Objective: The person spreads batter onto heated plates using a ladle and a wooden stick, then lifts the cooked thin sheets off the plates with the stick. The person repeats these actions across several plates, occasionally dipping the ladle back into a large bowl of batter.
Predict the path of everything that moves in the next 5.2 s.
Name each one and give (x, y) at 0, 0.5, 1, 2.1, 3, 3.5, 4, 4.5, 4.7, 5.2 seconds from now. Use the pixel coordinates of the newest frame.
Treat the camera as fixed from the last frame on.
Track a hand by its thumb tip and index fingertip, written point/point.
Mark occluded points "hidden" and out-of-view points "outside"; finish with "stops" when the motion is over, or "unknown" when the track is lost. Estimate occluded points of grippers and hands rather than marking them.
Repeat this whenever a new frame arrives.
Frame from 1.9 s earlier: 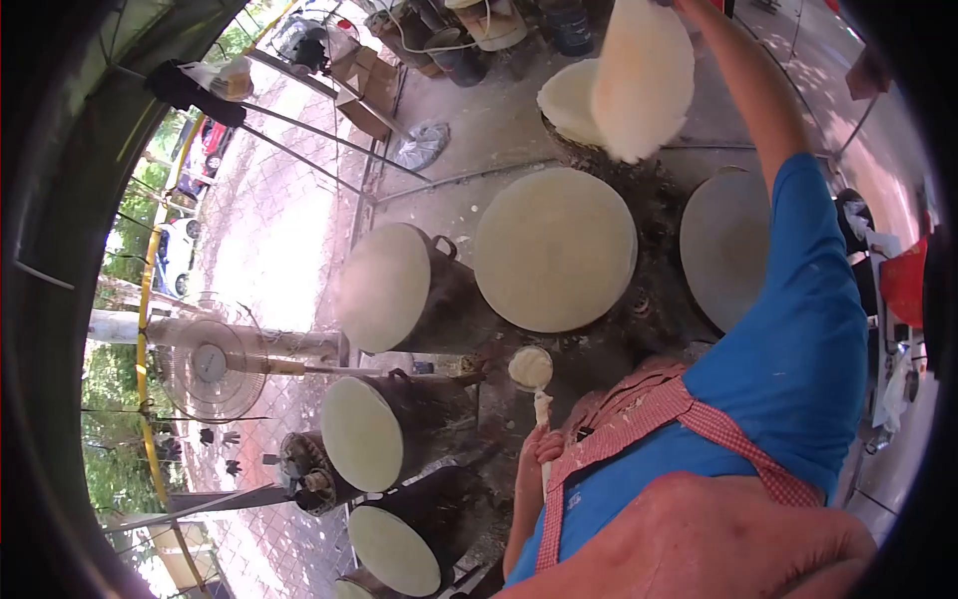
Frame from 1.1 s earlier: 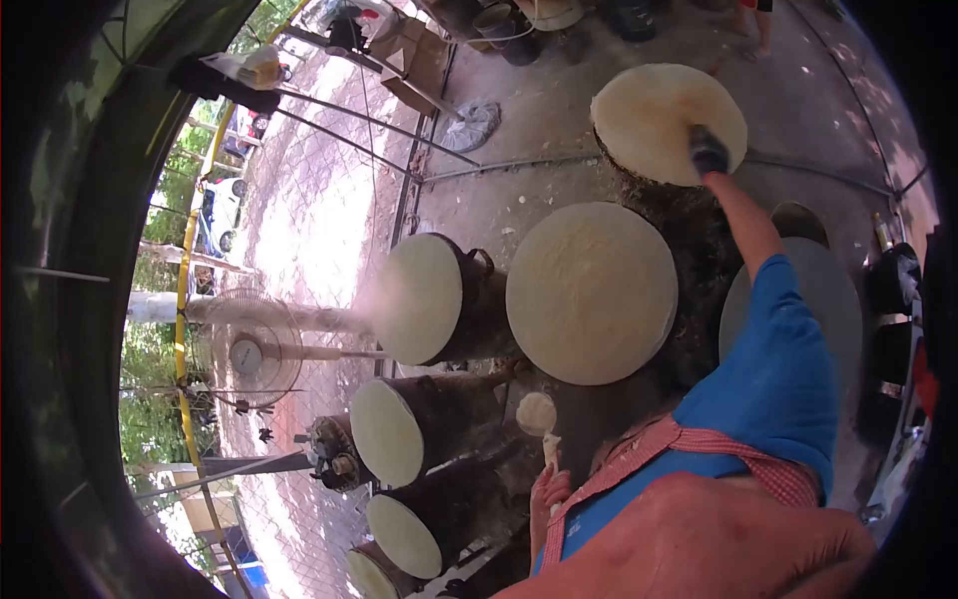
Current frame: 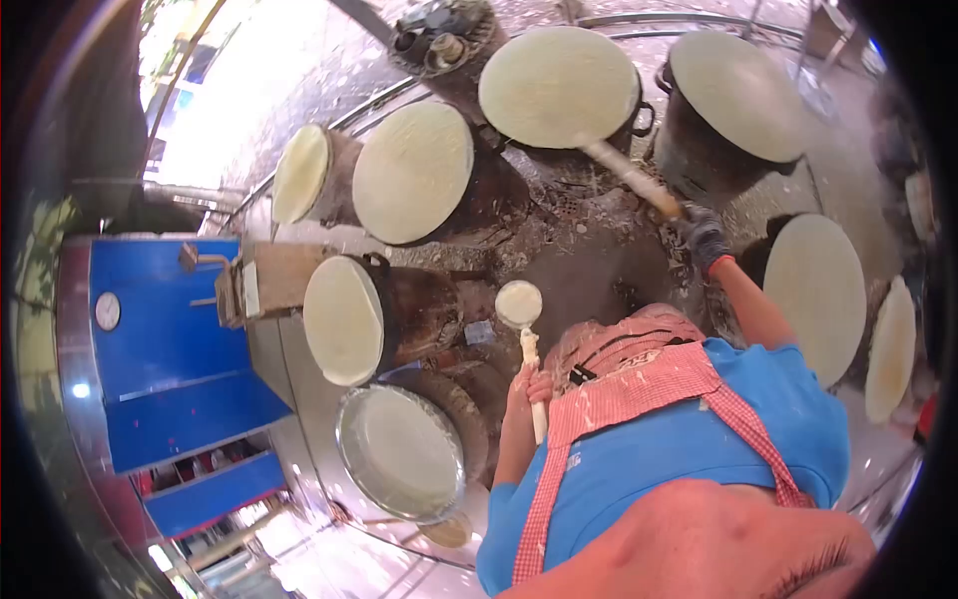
metal ladle with wooden handle: (528, 344) (507, 361) (457, 456) hidden (361, 406) (427, 463) (364, 508) (327, 554) (348, 534) (363, 437)
flat wooden spreading stick: (632, 177) (502, 240) (376, 397) hidden (272, 187) (381, 428) (378, 450) (314, 489) (361, 464) (403, 377)
thin round pale cooked sheet: (343, 319) (343, 319) (343, 319) hidden (296, 186) stops
left hand: (531, 359)/(530, 379) (513, 361)/(517, 381) (468, 461)/(471, 465) unknown
right hand: (671, 220)/(677, 207) (585, 231)/(576, 216) (403, 358)/(400, 352) unknown

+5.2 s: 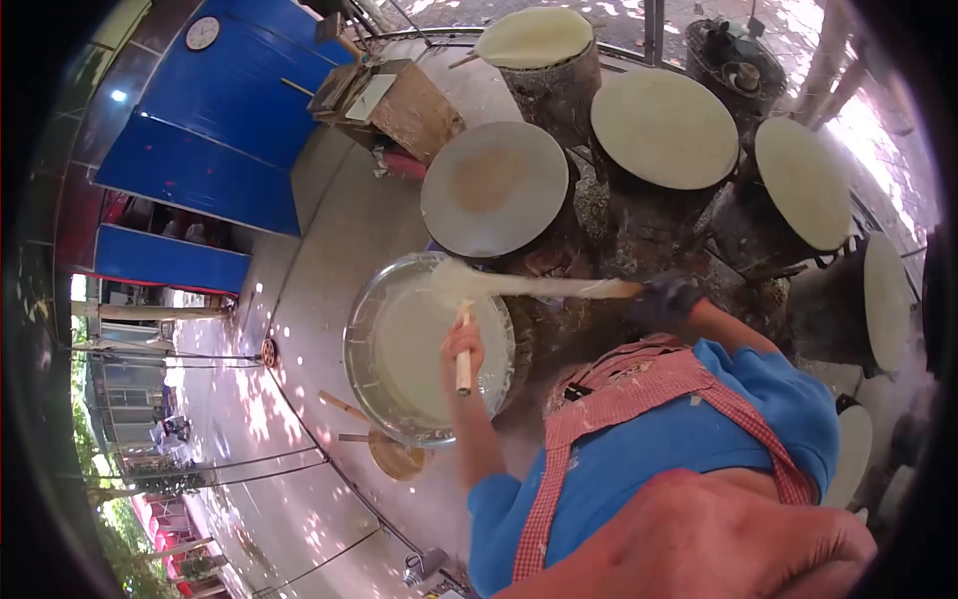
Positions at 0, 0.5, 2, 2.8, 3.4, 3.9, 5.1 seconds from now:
metal ladle with wooden handle: (464, 317) (477, 179) (444, 275) (446, 292) (467, 356) (481, 379) (427, 442)
flat wooden spreading stick: (551, 286) (539, 164) (534, 133) (472, 164) (500, 201) (508, 204) (516, 229)
left hand: (455, 318)/(460, 320) (484, 183)/(473, 172) (463, 311)/(439, 289) (474, 319)/(445, 306) (499, 370)/(469, 370) (507, 387)/(488, 385) (444, 477)/(442, 453)
right hand: (641, 302)/(645, 294) (597, 190)/(587, 177) (550, 173)/(548, 175) (550, 170)/(533, 168) (556, 174)/(544, 177) (530, 163)/(526, 167) (556, 278)/(560, 269)

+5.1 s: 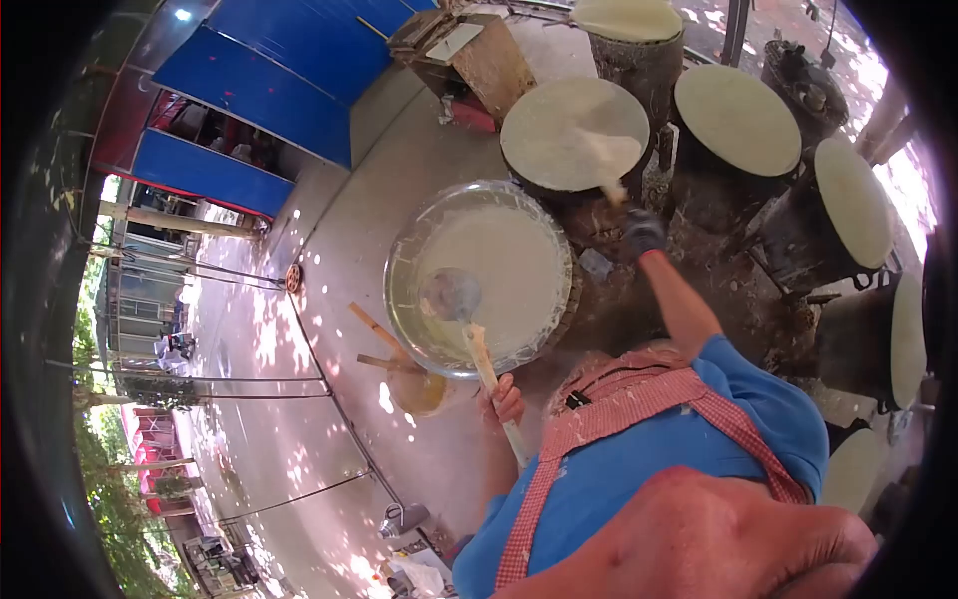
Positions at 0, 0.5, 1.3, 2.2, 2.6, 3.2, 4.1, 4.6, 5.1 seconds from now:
metal ladle with wooden handle: (477, 347) (504, 325) (551, 289) (528, 301) (541, 187) (554, 261) (458, 308) (277, 216) (571, 270)
flat wooden spreading stick: (599, 165) (592, 188) (623, 101) (602, 131) (660, 137) (583, 206) (531, 304) (400, 157) (644, 312)
left hand: (487, 390)/(489, 363) (510, 366)/(515, 378) (560, 318)/(562, 332) (527, 310)/(527, 313) (547, 194)/(548, 202) (543, 275)/(556, 279) (460, 308)/(461, 317) (300, 253)/(303, 255) (548, 282)/(553, 300)
right hand: (629, 218)/(632, 213) (632, 209)/(633, 204) (632, 125)/(634, 127) (656, 147)/(653, 143) (687, 173)/(687, 173) (647, 228)/(647, 219) (572, 324)/(582, 313) (505, 232)/(508, 216) (654, 407)/(651, 402)

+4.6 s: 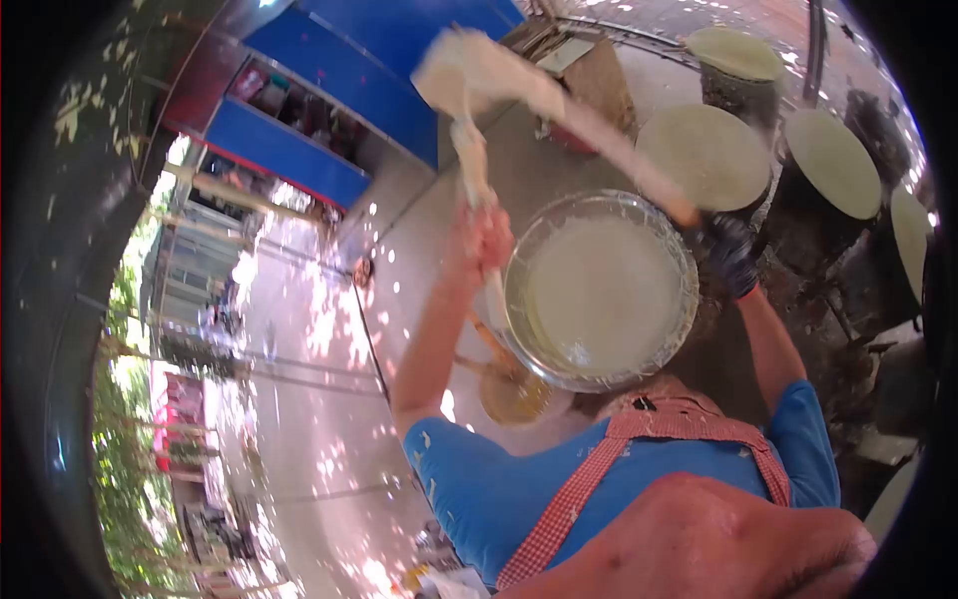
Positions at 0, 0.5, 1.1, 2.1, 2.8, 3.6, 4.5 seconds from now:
metal ladle with wooden handle: (472, 157) (758, 274) hidden (808, 598) (812, 579) (828, 588) (814, 541)
flat wooden spreading stick: (599, 138) (789, 325) outside outside outside outside outside
left hand: (493, 206)/(493, 210) (736, 284)/(743, 300) outside (805, 584)/(812, 598) (811, 562)/(820, 572) (813, 587)/(825, 583) (802, 537)/(802, 533)
right hand: (698, 232)/(700, 218) (786, 417)/(779, 414) outside outside outside outside outside

